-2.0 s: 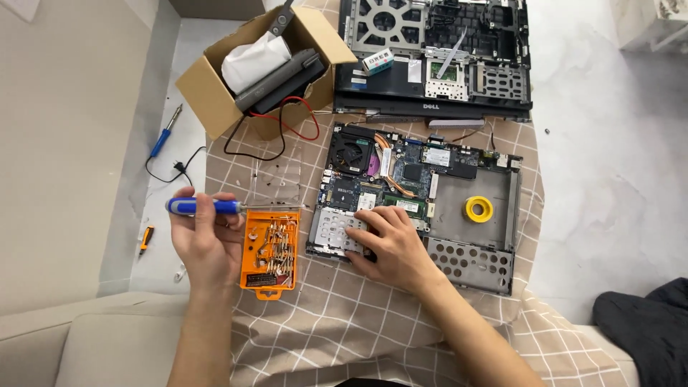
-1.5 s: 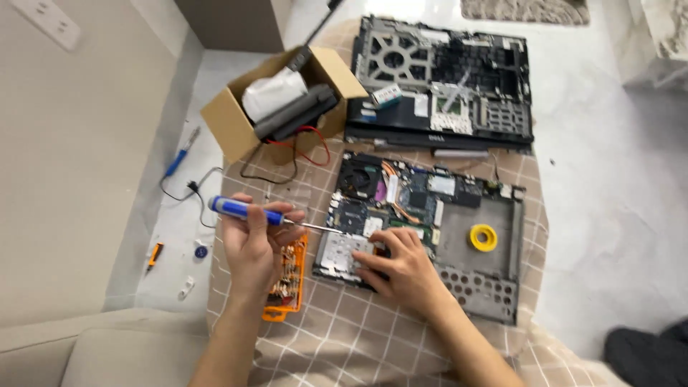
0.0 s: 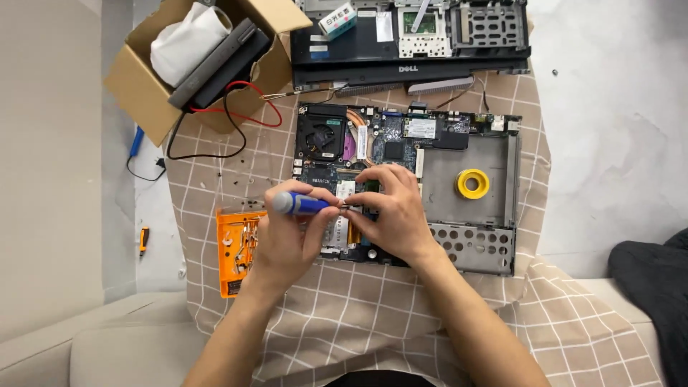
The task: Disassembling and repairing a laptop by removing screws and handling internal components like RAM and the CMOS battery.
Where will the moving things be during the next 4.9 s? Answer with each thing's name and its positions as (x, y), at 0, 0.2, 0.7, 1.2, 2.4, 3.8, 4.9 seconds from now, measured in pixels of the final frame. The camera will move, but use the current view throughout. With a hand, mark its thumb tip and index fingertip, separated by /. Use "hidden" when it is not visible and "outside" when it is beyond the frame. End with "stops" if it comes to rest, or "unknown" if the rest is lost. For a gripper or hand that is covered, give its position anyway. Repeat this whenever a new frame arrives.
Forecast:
blue and grey screwdriver: (306, 204) (307, 207) (316, 212) (316, 206) (267, 222) (300, 217) (286, 212)
left hand: (338, 207)/(308, 191) (337, 210)/(310, 192) (343, 212)/(320, 196) (342, 212)/(318, 195) (296, 214)/(275, 206) (325, 217)/(302, 204) (313, 208)/(295, 199)

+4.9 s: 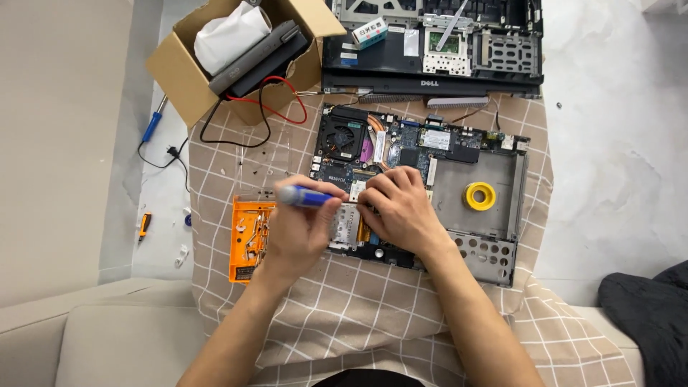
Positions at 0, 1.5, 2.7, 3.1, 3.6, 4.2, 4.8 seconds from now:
blue and grey screwdriver: (310, 198) (105, 224) (90, 220) (368, 166) (413, 194) (410, 198) (396, 197)
left hand: (335, 195)/(319, 186) (135, 208)/(93, 208) (133, 205)/(79, 206) (409, 160)/(364, 157) (450, 183)/(422, 183) (448, 195)/(422, 195) (439, 187)/(412, 185)
right hand: (358, 204)/(363, 202) (248, 176)/(248, 174) (287, 139)/(283, 127) (447, 129)/(439, 117) (471, 139)/(463, 135) (463, 145)/(456, 145) (448, 149)/(448, 140)

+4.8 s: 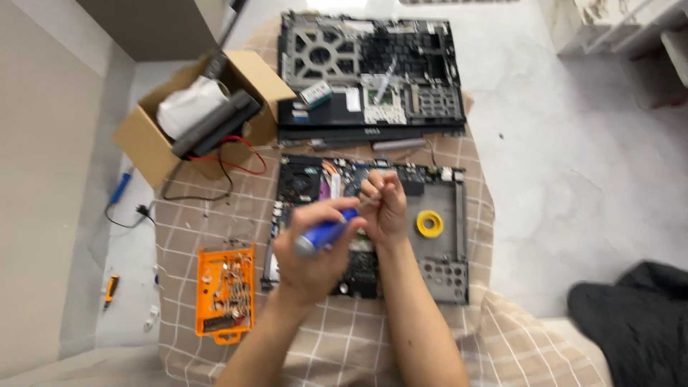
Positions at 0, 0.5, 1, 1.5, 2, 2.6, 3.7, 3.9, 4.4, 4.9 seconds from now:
blue and grey screwdriver: (328, 231) (312, 214) (263, 202) (283, 222) (300, 236) (300, 233) (304, 220) (300, 230) (295, 241) (263, 232)
left hand: (362, 218)/(340, 219) (340, 208)/(317, 204) (296, 208)/(270, 195) (299, 238)/(274, 196) (312, 243)/(300, 211) (313, 240)/(301, 213) (310, 234)/(316, 211) (308, 243)/(310, 209) (307, 241)/(307, 216) (275, 238)/(248, 215)
right hand: (390, 182)/(389, 175) (377, 203)/(373, 169) (330, 227)/(331, 189) (311, 242)/(318, 225) (314, 249)/(324, 244) (321, 245)/(327, 248) (321, 249)/(318, 247) (323, 247)/(318, 241) (320, 246)/(316, 233) (303, 237)/(283, 211)

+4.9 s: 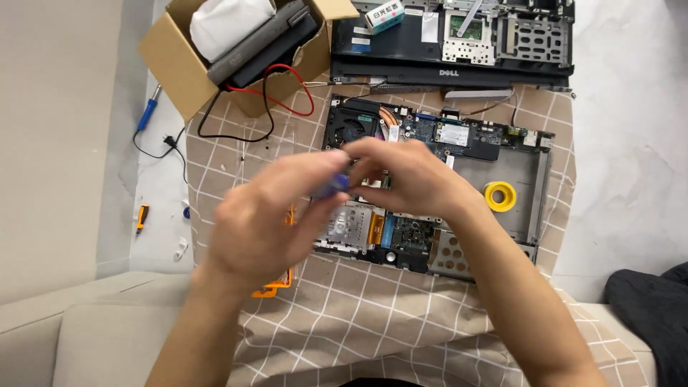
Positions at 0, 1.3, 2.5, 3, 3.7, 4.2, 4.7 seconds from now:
blue and grey screwdriver: (335, 185) (318, 184) (390, 202) (390, 208) (347, 198) (289, 214) (316, 258)
left hand: (343, 194)/(324, 161) (333, 193)/(310, 156) (394, 214)/(411, 182) (396, 215)/(413, 186) (359, 207)/(347, 173) (302, 221)/(259, 185) (315, 267)/(233, 271)
right hand: (361, 194)/(344, 158) (356, 199)/(334, 171) (385, 213)/(387, 199) (385, 213)/(384, 202) (403, 206)/(392, 189) (379, 203)/(386, 204) (456, 228)/(453, 219)

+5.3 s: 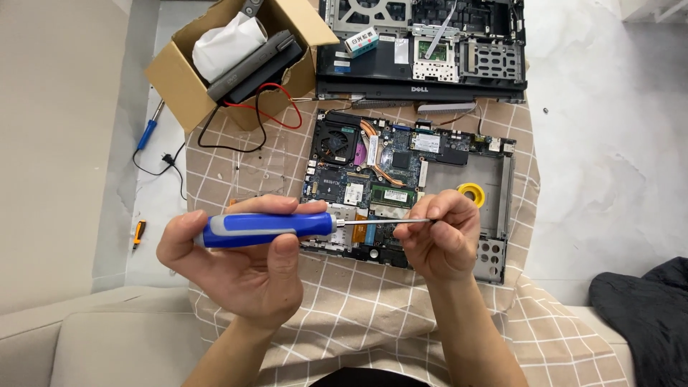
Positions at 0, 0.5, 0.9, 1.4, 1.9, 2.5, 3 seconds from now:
blue and grey screwdriver: (296, 226) (297, 225) (291, 227) (287, 228) (281, 224) (264, 202) (324, 200)
tiny black screw: (434, 220) (447, 210) (418, 202) (415, 206) hidden hidden hidden
left hand: (290, 236)/(216, 224) (284, 236)/(210, 231) (293, 241)/(215, 244) (294, 237)/(211, 239) (284, 237)/(208, 238) (304, 212)/(243, 169) (351, 210)/(340, 200)
right hand: (439, 228)/(435, 217) (451, 217)/(450, 207) (413, 211)/(428, 202) (413, 216)/(437, 194) (407, 216)/(429, 191) (363, 210)/(373, 194) (353, 218)/(353, 186)

